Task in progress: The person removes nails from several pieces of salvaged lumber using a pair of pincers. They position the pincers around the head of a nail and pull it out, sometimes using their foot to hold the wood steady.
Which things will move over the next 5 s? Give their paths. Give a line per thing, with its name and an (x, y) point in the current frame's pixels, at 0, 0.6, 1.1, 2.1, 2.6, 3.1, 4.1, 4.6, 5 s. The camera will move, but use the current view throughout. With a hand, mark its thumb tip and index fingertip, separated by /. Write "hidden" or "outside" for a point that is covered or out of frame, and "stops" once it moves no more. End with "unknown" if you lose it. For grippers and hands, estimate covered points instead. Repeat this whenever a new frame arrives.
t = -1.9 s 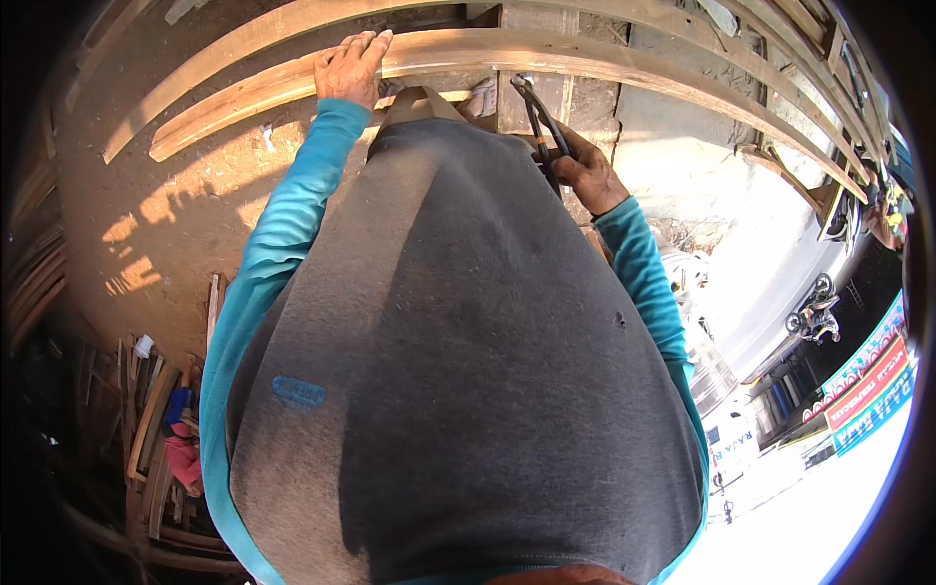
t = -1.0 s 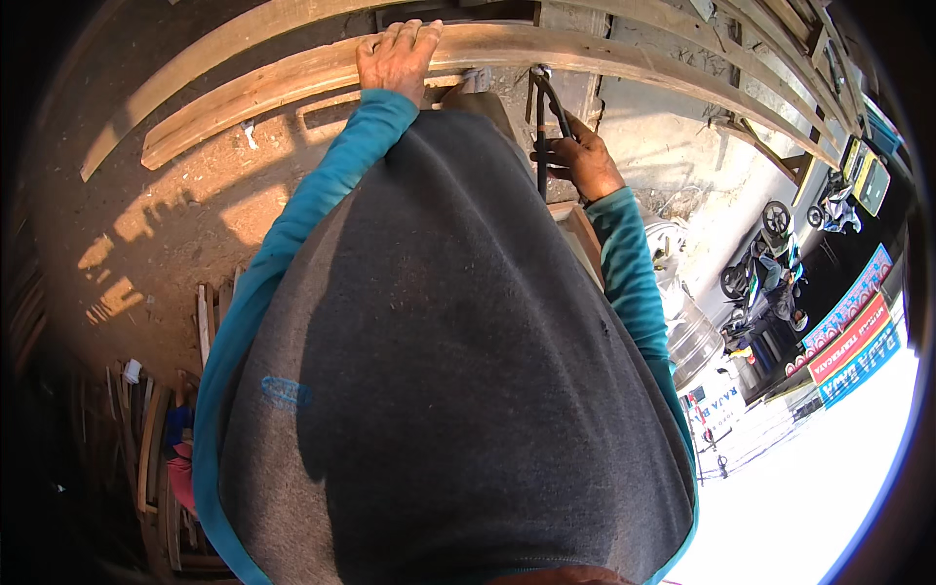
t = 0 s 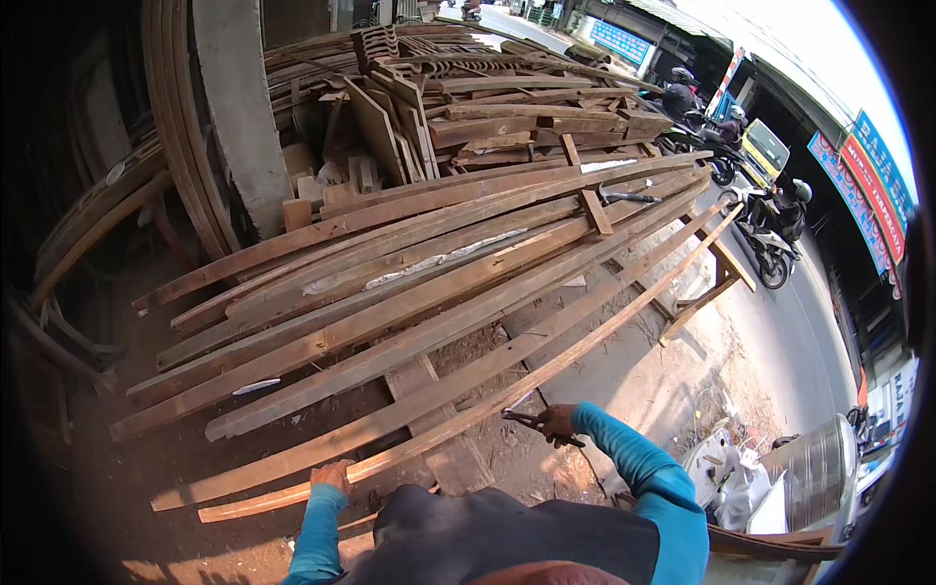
black metal pincers: (535, 423) (500, 464) (468, 502) (443, 503) (415, 516) (409, 519) (417, 508) (420, 491) (409, 479)
long light-brown wooden beam: (512, 395) (504, 397) (464, 431) (468, 423) (463, 431) (447, 440) (463, 431) (480, 424) (503, 409)
left hand: (354, 489)/(349, 466) (358, 482)/(349, 455) (313, 517)/(301, 489) (295, 505)/(287, 480) (284, 508)/(287, 487) (288, 511)/(288, 487) (292, 512)/(288, 495) (290, 503)/(287, 488) (288, 503)/(285, 487)
right hand: (546, 438)/(532, 431) (500, 472)/(497, 465) (469, 506)/(465, 500) (442, 513)/(443, 501) (418, 534)/(416, 526) (414, 536)/(418, 526) (419, 524)/(427, 524) (429, 505)/(438, 506) (432, 477)/(433, 469)

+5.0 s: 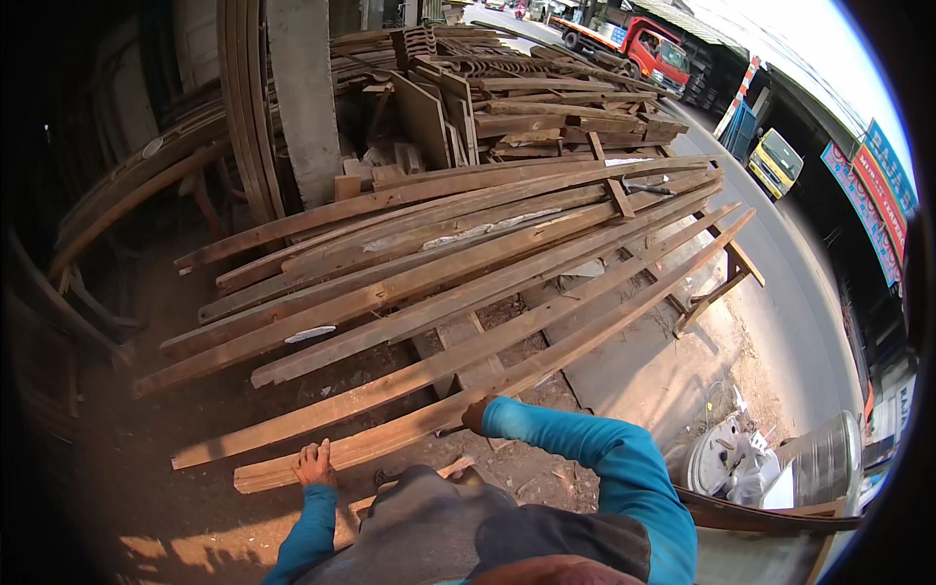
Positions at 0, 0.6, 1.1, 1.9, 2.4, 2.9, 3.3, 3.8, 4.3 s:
black metal pincers: (453, 430) (462, 422) (554, 385) (478, 447) (460, 460) (453, 472) (430, 466) (442, 465) (449, 449)
long light-brown wooden beam: (541, 366) (548, 361) (547, 356) (519, 370) (520, 367) (510, 365) (482, 389) (477, 391) (504, 383)
right hand: (477, 427)/(476, 421) (485, 418)/(481, 413) (547, 398)/(545, 393) (482, 452)/(476, 445) (458, 469)/(455, 462) (458, 473)/(451, 469) (430, 475)/(435, 462) (449, 480)/(448, 469) (453, 465)/(458, 458)

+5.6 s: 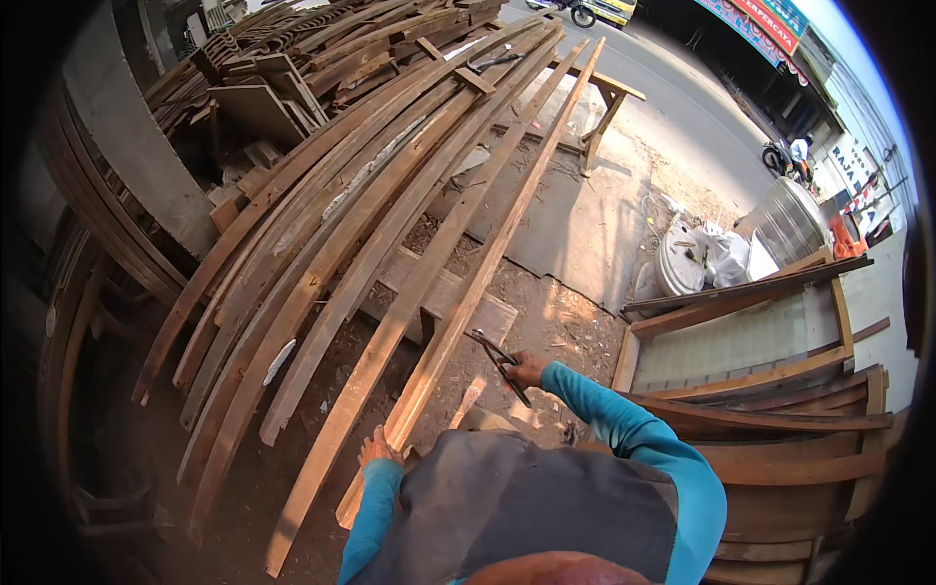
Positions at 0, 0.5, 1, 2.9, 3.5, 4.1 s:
black metal pincers: (499, 363) (477, 405) (481, 395) (476, 404) (469, 386) (512, 315)
long light-brown wooden beam: (480, 278) (464, 306) (463, 308) (463, 312) (461, 314) (466, 292)
right hand: (507, 375)/(498, 365) (485, 415)/(480, 404) (490, 406)/(493, 390) (491, 417)/(483, 403) (486, 393)/(489, 381) (527, 324)/(514, 320)

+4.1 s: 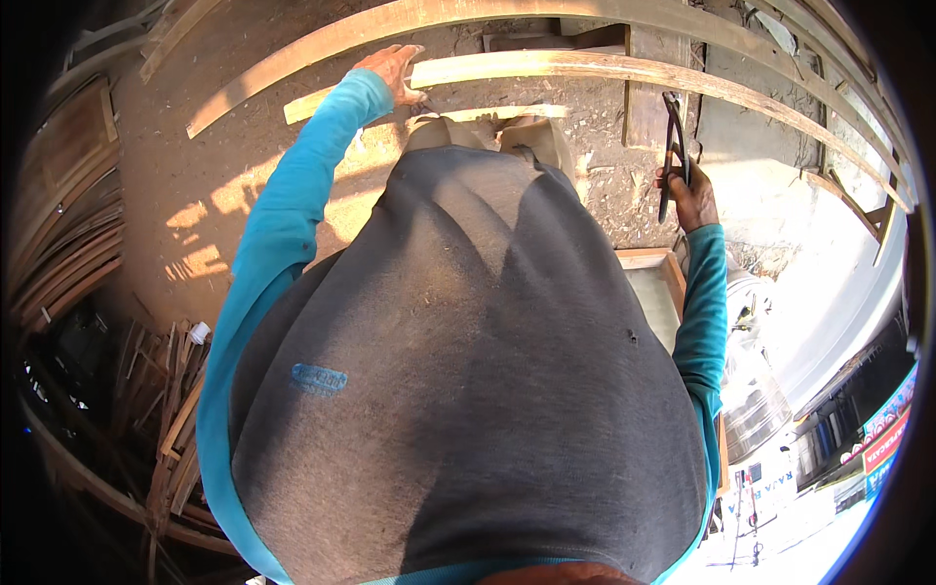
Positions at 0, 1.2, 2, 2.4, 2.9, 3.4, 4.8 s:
black metal pincers: (674, 149) (477, 156) (492, 145) (514, 124) (522, 154) (458, 146) (415, 144)
long light-brown wooden beam: (673, 76) (632, 82) (624, 82) (643, 85) (644, 78) (626, 80) (628, 65)
left hand: (413, 94)/(417, 49) (373, 101)/(389, 69) (375, 107)/(390, 75) (364, 110)/(382, 74) (365, 106)/(385, 71) (380, 104)/(393, 73) (337, 116)/(350, 78)
right hand: (674, 176)/(668, 153) (469, 185)/(477, 173) (488, 175)/(507, 152) (541, 145)/(534, 128) (534, 192)/(530, 168) (451, 179)/(463, 177) (415, 174)/(419, 151)

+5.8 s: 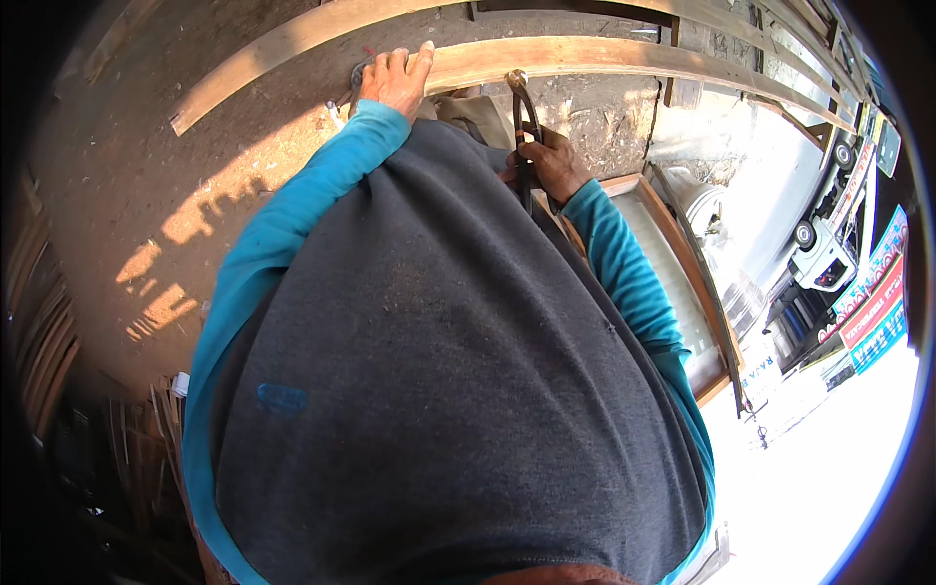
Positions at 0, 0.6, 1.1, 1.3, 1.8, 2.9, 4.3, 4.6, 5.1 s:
black metal pincers: (524, 126) (542, 95) (770, 133) (683, 114) (503, 125) (507, 118) (484, 127) (451, 126) (436, 114)
long light-brown wooden beam: (687, 64) (692, 65) (688, 51) (684, 49) (686, 57) (682, 58) (679, 48) (674, 45) (663, 38)
left hand: (407, 86)/(431, 45) (393, 92)/(418, 41) (390, 75)/(395, 31) (384, 73)/(398, 38) (396, 77)/(421, 37) (394, 86)/(423, 50) (406, 78)/(410, 45) (418, 71)/(427, 38) (411, 78)/(437, 37)
right hand: (523, 143)/(513, 141) (556, 123)/(557, 133) (763, 138)/(764, 123) (682, 143)/(676, 113) (507, 151)/(503, 140) (516, 150)/(516, 151) (512, 156)/(494, 137) (463, 154)/(462, 146) (444, 152)/(448, 141)

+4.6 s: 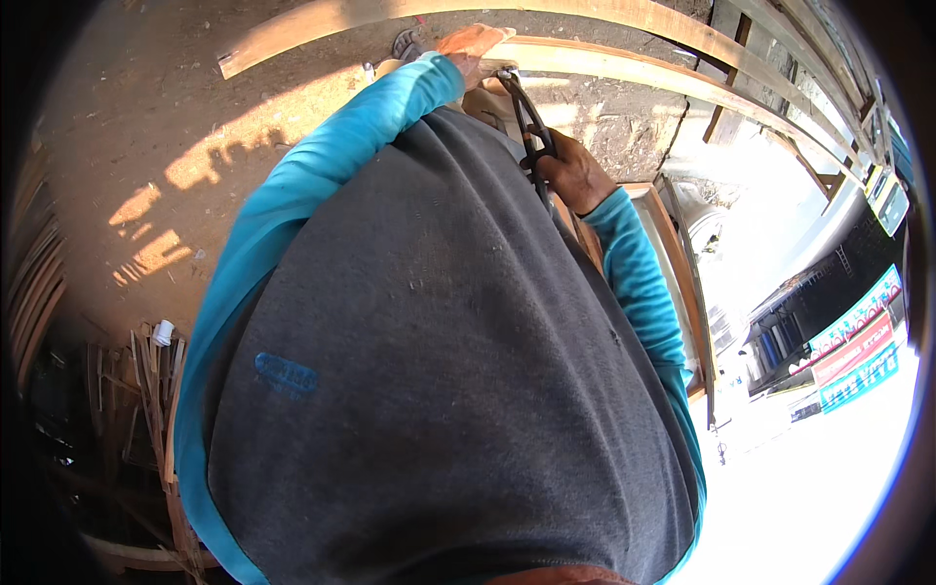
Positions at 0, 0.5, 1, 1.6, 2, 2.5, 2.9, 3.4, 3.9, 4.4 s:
black metal pincers: (529, 129) (521, 116) (551, 130) (636, 85) (781, 196) (595, 169) (550, 190) (569, 185) (622, 192) (668, 199)
long light-brown wooden beam: (731, 99) (722, 88) (720, 88) (750, 117) (745, 106) (740, 104) (736, 93) (751, 96) (789, 134) outside
left hand: (493, 61)/(510, 31) (485, 66)/(523, 34) (485, 62)/(523, 41) (506, 60)/(523, 32) (485, 54)/(503, 27) (468, 61)/(487, 29) (425, 61)/(441, 17) (635, 98)/(649, 71) (750, 124)/(757, 118) (786, 77)/(793, 74)
right hand: (538, 160)/(533, 149) (526, 157)/(527, 144) (555, 149)/(549, 154) (650, 98)/(640, 101) (777, 197)/(779, 169) (587, 186)/(588, 168) (540, 195)/(534, 197) (553, 192)/(546, 198) (594, 199)/(585, 201) (665, 201)/(657, 198)

